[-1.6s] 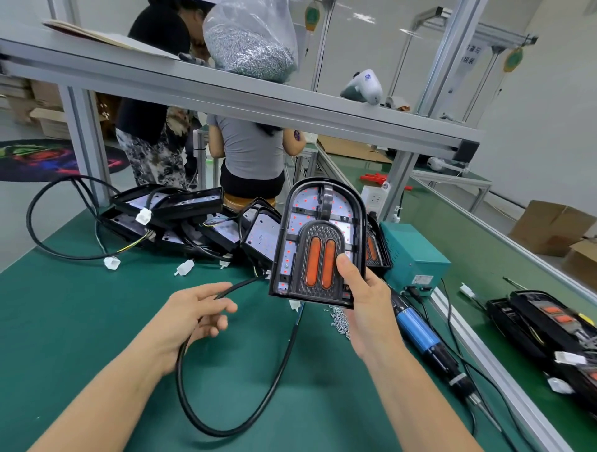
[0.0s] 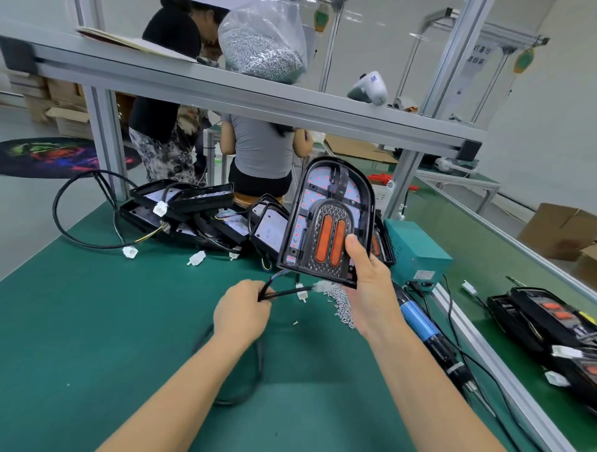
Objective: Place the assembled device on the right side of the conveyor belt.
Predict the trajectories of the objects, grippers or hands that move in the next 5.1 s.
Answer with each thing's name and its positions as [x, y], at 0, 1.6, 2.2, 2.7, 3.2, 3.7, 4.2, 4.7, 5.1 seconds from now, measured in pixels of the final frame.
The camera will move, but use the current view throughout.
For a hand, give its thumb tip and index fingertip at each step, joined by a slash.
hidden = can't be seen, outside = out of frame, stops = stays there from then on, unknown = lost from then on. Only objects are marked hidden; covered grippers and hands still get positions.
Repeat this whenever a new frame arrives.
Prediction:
assembled black lamp with orange strips and cable: [328, 224] [336, 271] [482, 284] outside outside outside outside outside outside
left hand: [264, 298]/[273, 295] [288, 255]/[324, 260] [419, 291]/[427, 299] [514, 307]/[526, 315] outside [589, 406]/outside [545, 389]/[577, 357] [492, 356]/[500, 340] [435, 333]/[442, 306]
right hand: [344, 239]/[328, 238] [343, 293]/[330, 278] [464, 305]/[456, 287] [586, 332]/[595, 316] outside outside outside outside [592, 342]/outside

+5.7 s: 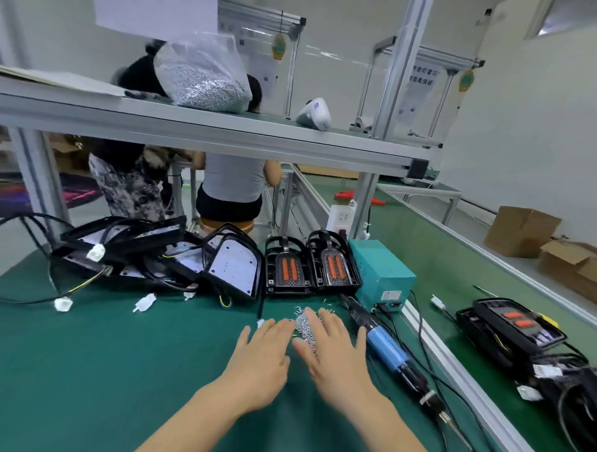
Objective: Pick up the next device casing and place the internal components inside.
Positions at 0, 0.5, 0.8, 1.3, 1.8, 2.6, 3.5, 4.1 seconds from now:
black casing with white LED board and cable: [145, 235] [145, 235] [145, 235] [119, 209] [167, 272] [178, 390] [211, 373] [216, 368]
black insert frame with two orange strips: [334, 263] [334, 263] [334, 263] [334, 263] [334, 263] [334, 263] [334, 263] [319, 251]
left hand: [282, 347]/[292, 311] [195, 294]/[201, 259] [137, 252]/[129, 213] [113, 243]/[118, 238] [154, 320]/[178, 317] [104, 312]/[176, 330] [165, 361]/[170, 351] [176, 339]/[171, 329]
right hand: [298, 335]/[307, 304] [231, 334]/[242, 300] [198, 334]/[208, 298] [185, 307]/[202, 272] [195, 280]/[185, 281] [214, 374]/[197, 358] [238, 318]/[239, 327] [302, 267]/[311, 267]

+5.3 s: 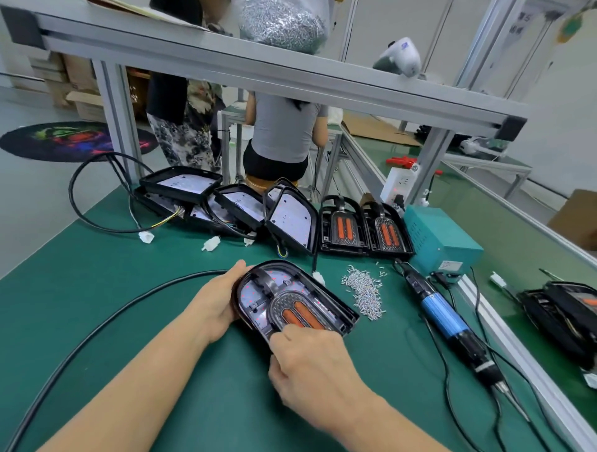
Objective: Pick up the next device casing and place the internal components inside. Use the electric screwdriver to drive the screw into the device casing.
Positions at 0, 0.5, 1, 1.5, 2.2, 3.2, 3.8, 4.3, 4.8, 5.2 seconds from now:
black casing with white LED board and cable: [291, 312] [294, 317] [296, 339] [296, 335] [312, 343] stops
black insert frame with two orange strips: [294, 308] [299, 315] [300, 336] [301, 332] [317, 341] stops
blue and black electric screwdriver: [445, 316] [445, 316] [445, 316] [445, 316] [438, 311] [437, 309] [460, 294] [477, 245] [460, 239] [458, 245]
left hand: [249, 263]/[268, 270] [259, 275]/[274, 275] [261, 281]/[277, 287] [248, 280]/[256, 287] [347, 280]/[359, 287] [352, 282]/[352, 285] [308, 273]/[312, 272] [312, 293]/[317, 288] [308, 289]/[317, 292] [311, 294]/[320, 295]
right hand: [276, 377]/[287, 369] [278, 375]/[297, 373] [324, 308]/[316, 274] [322, 299]/[311, 277] [430, 317]/[443, 314] [424, 317]/[443, 311] [428, 290]/[434, 287] [475, 198]/[475, 198] [473, 191]/[472, 192] [468, 195]/[468, 194]

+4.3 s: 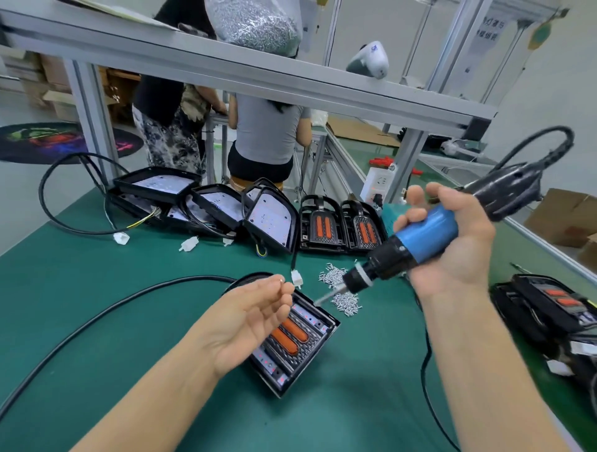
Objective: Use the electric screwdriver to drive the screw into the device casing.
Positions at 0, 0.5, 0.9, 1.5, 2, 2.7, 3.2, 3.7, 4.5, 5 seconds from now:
blue and black electric screwdriver: [429, 235] [409, 228] [406, 234] [404, 235] [399, 240] [354, 247] [337, 245] [326, 244] [311, 244] [301, 246]
small silver screw: [285, 282] [280, 278] [279, 283] [279, 285] [278, 286] [271, 291] [267, 291] stops
left hand: [282, 287]/[288, 282] [277, 283]/[286, 285] [279, 287]/[289, 288] [279, 289]/[286, 288] [275, 288]/[283, 288] [273, 306]/[243, 307] [277, 304]/[253, 289] [280, 301]/[245, 283] [278, 305]/[249, 288] [277, 305]/[251, 288]
right hand: [431, 192]/[431, 191] [425, 183]/[425, 185] [420, 188]/[421, 187] [417, 190]/[418, 189] [412, 199]/[413, 196] [357, 213]/[372, 208] [342, 214]/[352, 208] [331, 215]/[339, 207] [306, 215]/[322, 202] [294, 224]/[303, 221]

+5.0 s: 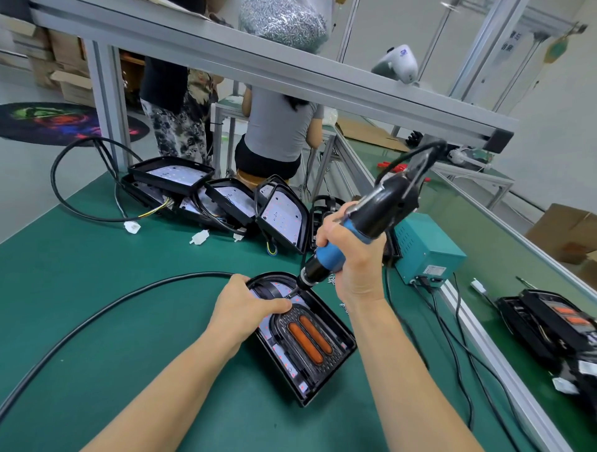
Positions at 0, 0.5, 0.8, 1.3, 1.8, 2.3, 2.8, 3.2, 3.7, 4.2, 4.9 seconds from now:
black casing with white LED board and cable: [298, 336] [300, 336] [301, 334] [285, 325] [291, 325] [291, 325] [291, 325] [291, 325] [291, 325] [291, 325] [282, 325]
black insert frame with two orange strips: [306, 336] [306, 334] [307, 332] [288, 323] [303, 329] stops
blue and black electric screwdriver: [336, 252] [338, 254] [343, 251] [449, 265] [471, 283] [490, 293] [487, 292] [498, 288] [467, 268] [449, 266] [399, 275]
small silver screw: hidden hidden hidden hidden hidden hidden hidden [349, 279] [317, 288] [311, 292] [327, 311]
left hand: [290, 305]/[262, 286] [288, 308]/[265, 292] [290, 304]/[265, 286] [263, 296]/[232, 277] [328, 273]/[339, 278] [333, 278]/[340, 283] [335, 270]/[340, 276] [348, 285]/[345, 276] [314, 297]/[319, 293] [309, 297]/[315, 294] [315, 297]/[312, 307]
right hand: [319, 227]/[330, 225] [314, 241]/[322, 208] [325, 230]/[338, 215] [443, 236]/[460, 224] [472, 245]/[490, 243] [489, 257]/[509, 255] [487, 255]/[505, 252] [504, 250]/[521, 248] [481, 228]/[488, 224] [459, 228]/[470, 221] [392, 240]/[408, 241]

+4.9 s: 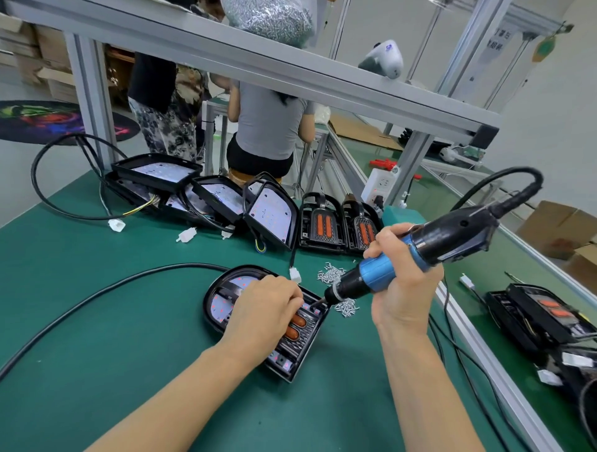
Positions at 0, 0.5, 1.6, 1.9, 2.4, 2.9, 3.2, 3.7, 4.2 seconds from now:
black insert frame with two orange strips: [289, 326] [288, 326] [282, 320] [282, 320] [282, 320] [282, 320] [282, 320] [282, 320] [270, 319]
blue and black electric screwdriver: [382, 269] [385, 274] [472, 289] [470, 279] [408, 260] [392, 258] [378, 257] [324, 263] [276, 278]
small silver screw: hidden hidden hidden hidden [276, 292] [270, 293] [260, 297] [232, 307] [215, 323]
left hand: [301, 294]/[299, 303] [299, 290]/[300, 300] [335, 272]/[338, 280] [320, 279]/[323, 286] [273, 295]/[280, 298] [268, 295]/[274, 302] [258, 299]/[262, 307] [212, 300]/[218, 306] [217, 310]/[221, 314]
right hand: [375, 235]/[390, 234] [377, 240]/[395, 233] [475, 255]/[493, 250] [480, 245]/[494, 239] [418, 223]/[430, 216] [399, 220]/[412, 213] [380, 219]/[390, 212] [318, 228]/[337, 219] [265, 243]/[276, 233]

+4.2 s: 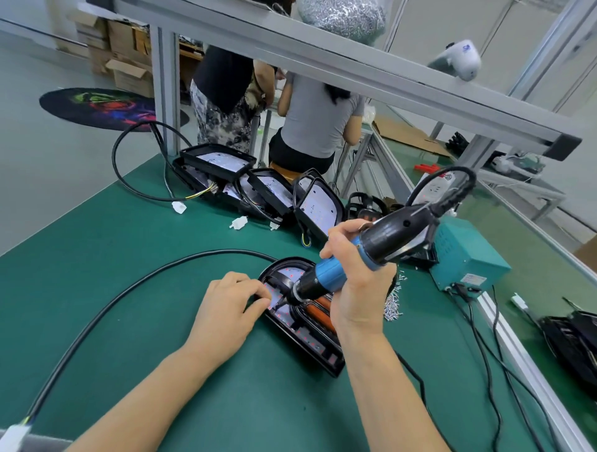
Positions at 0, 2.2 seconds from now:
black insert frame with two orange strips: [314, 312] [322, 323]
blue and black electric screwdriver: [336, 272] [487, 306]
left hand: [267, 296]/[271, 301] [356, 274]/[366, 279]
right hand: [326, 237]/[340, 229] [489, 269]/[505, 269]

